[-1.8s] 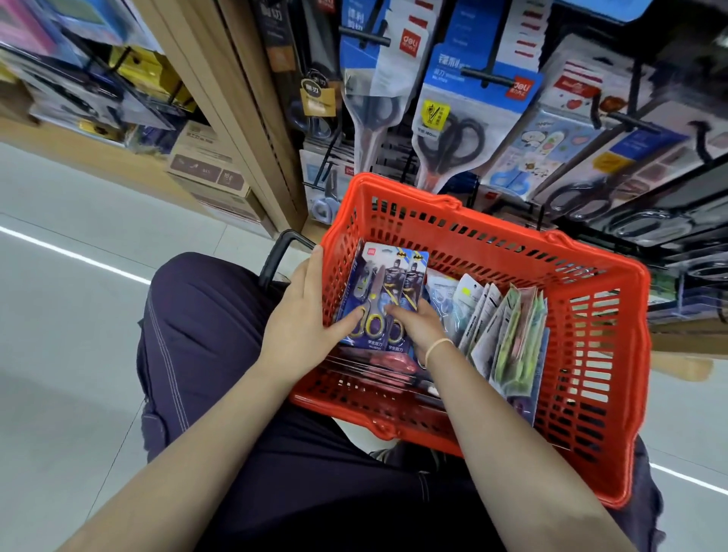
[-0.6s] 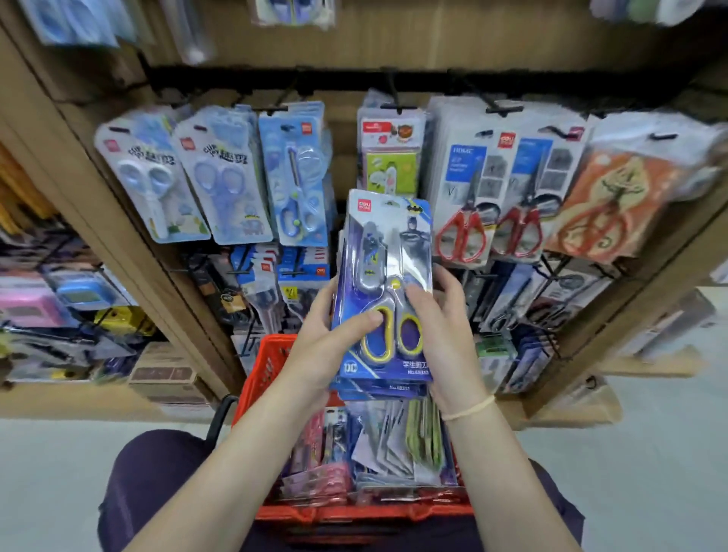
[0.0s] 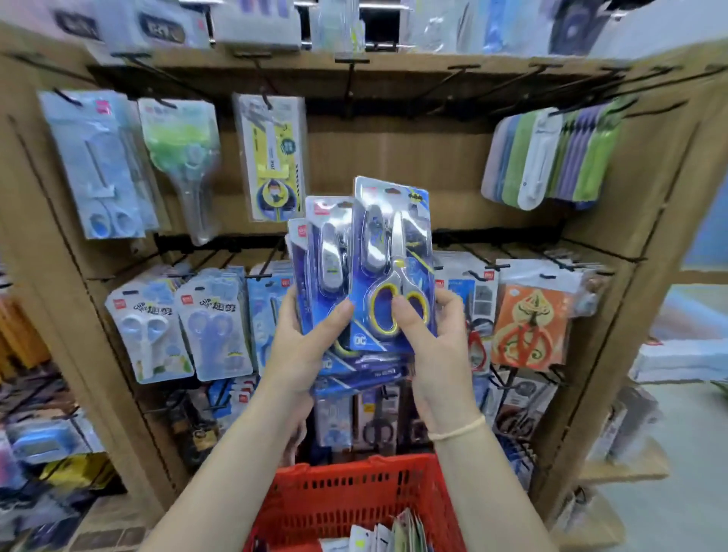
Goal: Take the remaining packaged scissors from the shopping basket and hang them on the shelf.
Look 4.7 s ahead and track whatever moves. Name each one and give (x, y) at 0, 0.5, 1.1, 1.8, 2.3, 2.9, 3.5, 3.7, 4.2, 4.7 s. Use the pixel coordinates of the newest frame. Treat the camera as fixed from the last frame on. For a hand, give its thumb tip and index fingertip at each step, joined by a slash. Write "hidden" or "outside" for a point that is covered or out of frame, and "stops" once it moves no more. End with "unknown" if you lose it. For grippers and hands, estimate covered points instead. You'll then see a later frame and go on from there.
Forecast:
Batman scissors pack: (392, 267) (532, 180) (525, 167) (513, 156) (513, 156) hidden hidden hidden hidden hidden
Batman scissors pack: (334, 273) (414, 207) (447, 198) (445, 203) (458, 209) (516, 169) (505, 169) (511, 161) (511, 161) hidden
Superman blue scissors pack: hidden hidden hidden hidden (403, 218) (422, 221) (422, 222) (418, 219) (453, 216) (516, 168)
Flash red scissors pack: hidden hidden hidden hidden hidden hidden hidden hidden (399, 224) (421, 221)
left hand: (365, 307)/(332, 281) (412, 234)/(374, 195) (452, 222)/(404, 191) (443, 231)/(405, 201) (435, 228)/(411, 218) (431, 225)/(409, 216) (430, 225)/(406, 216) (426, 227)/(405, 217) (417, 225)/(403, 221) (422, 221)/(409, 213)
right hand: (388, 298)/(409, 295) (522, 226)/(530, 216) (520, 194)/(528, 193) (457, 246)/(465, 251) (479, 237)/(477, 247) (525, 202)/(523, 211) (488, 233)/(517, 241) (467, 234)/(470, 246) (466, 227)/(467, 244) (533, 196)/(539, 201)

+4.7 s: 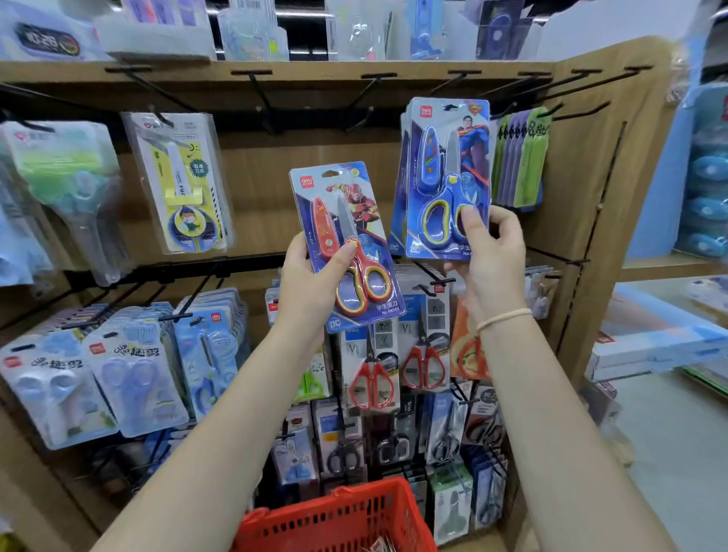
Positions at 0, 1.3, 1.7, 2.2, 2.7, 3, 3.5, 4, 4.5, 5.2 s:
Flash red scissors pack: (347, 245) (432, 189) (439, 179) (435, 178) (451, 184) stops
left hand: (352, 243)/(339, 234) (406, 238)/(392, 221) (412, 214)/(398, 198) (412, 228)/(402, 190) (299, 415)/(300, 401) outside outside outside outside outside
right hand: (467, 207)/(474, 213) (444, 219)/(437, 220) (453, 200)/(450, 206) (433, 228)/(447, 196) (353, 384)/(346, 381) outside outside outside outside outside

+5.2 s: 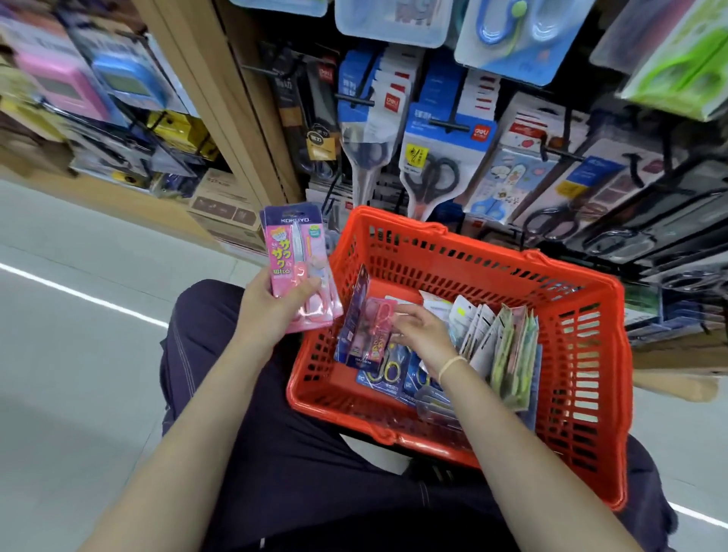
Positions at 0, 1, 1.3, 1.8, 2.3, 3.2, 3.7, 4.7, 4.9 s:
pink Kokuyo scissors pack: (373, 331) (412, 269) (432, 268) outside outside hidden hidden hidden hidden
pink Kokuyo scissors pack: hidden (319, 266) (364, 279) (484, 265) hidden hidden hidden hidden hidden
left hand: (322, 281)/(311, 267) (348, 274)/(336, 257) (428, 270)/(402, 242) (472, 201)/(470, 205) outside/(718, 178) unknown
right hand: (392, 319)/(393, 314) (425, 268)/(414, 285) (407, 315)/(431, 269) outside outside unknown

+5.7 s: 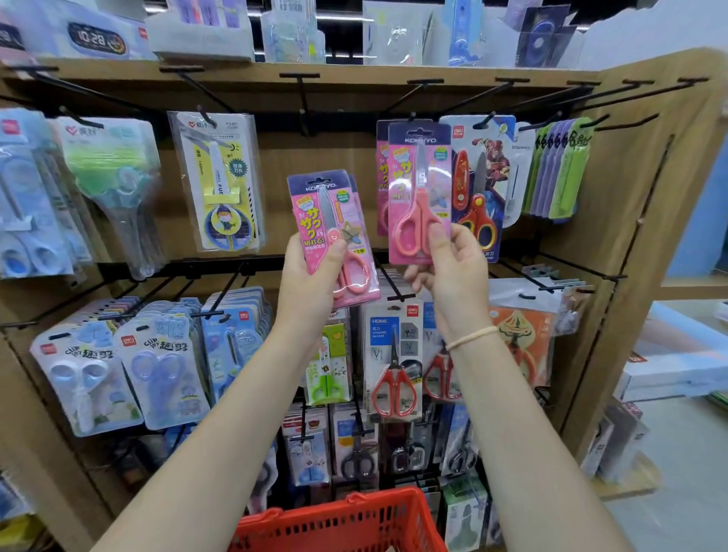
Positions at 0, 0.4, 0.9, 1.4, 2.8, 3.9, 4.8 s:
pink Kokuyo scissors pack: (419, 193) (414, 173) (404, 183) (406, 170) hidden hidden hidden
pink Kokuyo scissors pack: (333, 239) (337, 235) (345, 234) (375, 233) (406, 182) hidden hidden
pink Kokuyo scissors pack: hidden hidden hidden (334, 222) (349, 229) (414, 182) (401, 180)
left hand: (342, 239)/(336, 229) (345, 234)/(338, 225) (356, 237)/(340, 225) (369, 236)/(349, 227) (352, 228)/(342, 220) (396, 228)/(379, 207) (387, 222)/(379, 192)
right hand: (432, 224)/(424, 234) (428, 203)/(423, 215) (413, 229)/(413, 243) (380, 259)/(393, 271) (413, 234)/(424, 238) (420, 218)/(416, 223) (403, 227)/(413, 196)

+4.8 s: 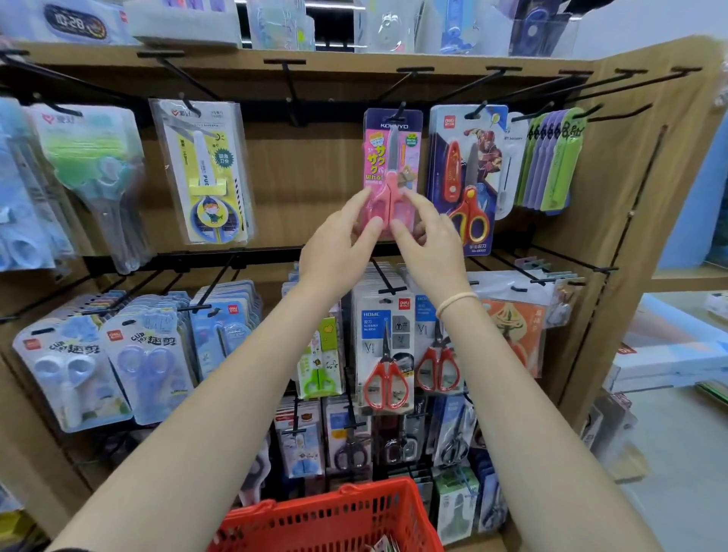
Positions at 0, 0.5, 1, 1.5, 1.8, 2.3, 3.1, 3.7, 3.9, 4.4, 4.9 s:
pink Kokuyo scissors pack: (391, 171) hidden hidden hidden hidden hidden hidden (336, 201) stops
lime green scissors pack: hidden hidden outside outside outside outside outside (243, 451) (181, 411) (47, 302) outside
pale green scissors pack: hidden hidden hidden hidden outside outside outside (192, 466) (122, 406) outside outside
pale pink scissors pack with white back: hidden hidden hidden hidden hidden hidden (265, 513) (142, 431) (57, 373) outside outside
left hand: (378, 214)/(370, 183) outside/(236, 534) outside outside outside outside outside (190, 464)/(194, 442) (136, 405)/(134, 388) outside outside
right hand: (394, 218)/(404, 187) (318, 525)/(325, 535) outside outside outside outside outside (210, 466)/(226, 434) (146, 414)/(161, 391) (24, 235)/(11, 236) outside

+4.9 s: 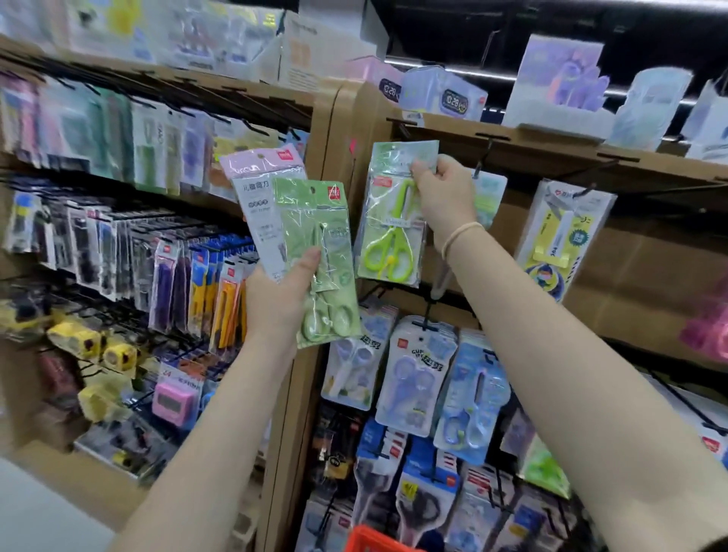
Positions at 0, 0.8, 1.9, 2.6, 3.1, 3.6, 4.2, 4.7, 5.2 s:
pale green scissors pack: (320, 262) (332, 262) (389, 210) (401, 181) stops
pale pink scissors pack with white back: (262, 211) (278, 214) (299, 241) (365, 263) (374, 272) (388, 215) (385, 211) (390, 207) (391, 218)
left hand: (322, 243)/(309, 246) (334, 249)/(321, 242) (320, 263)/(315, 250) (365, 278)/(330, 249) (373, 272)/(380, 275) (367, 252)/(349, 228) (365, 244)/(348, 225) (397, 245)/(375, 204) (386, 350)/(380, 337)
right hand: (416, 162)/(414, 180) (407, 174)/(432, 188) (407, 152)/(405, 171) (378, 225)/(378, 238) (399, 222)/(390, 235) (409, 165)/(405, 176) (407, 156)/(408, 164) (401, 192)/(415, 153) (432, 315)/(428, 310)

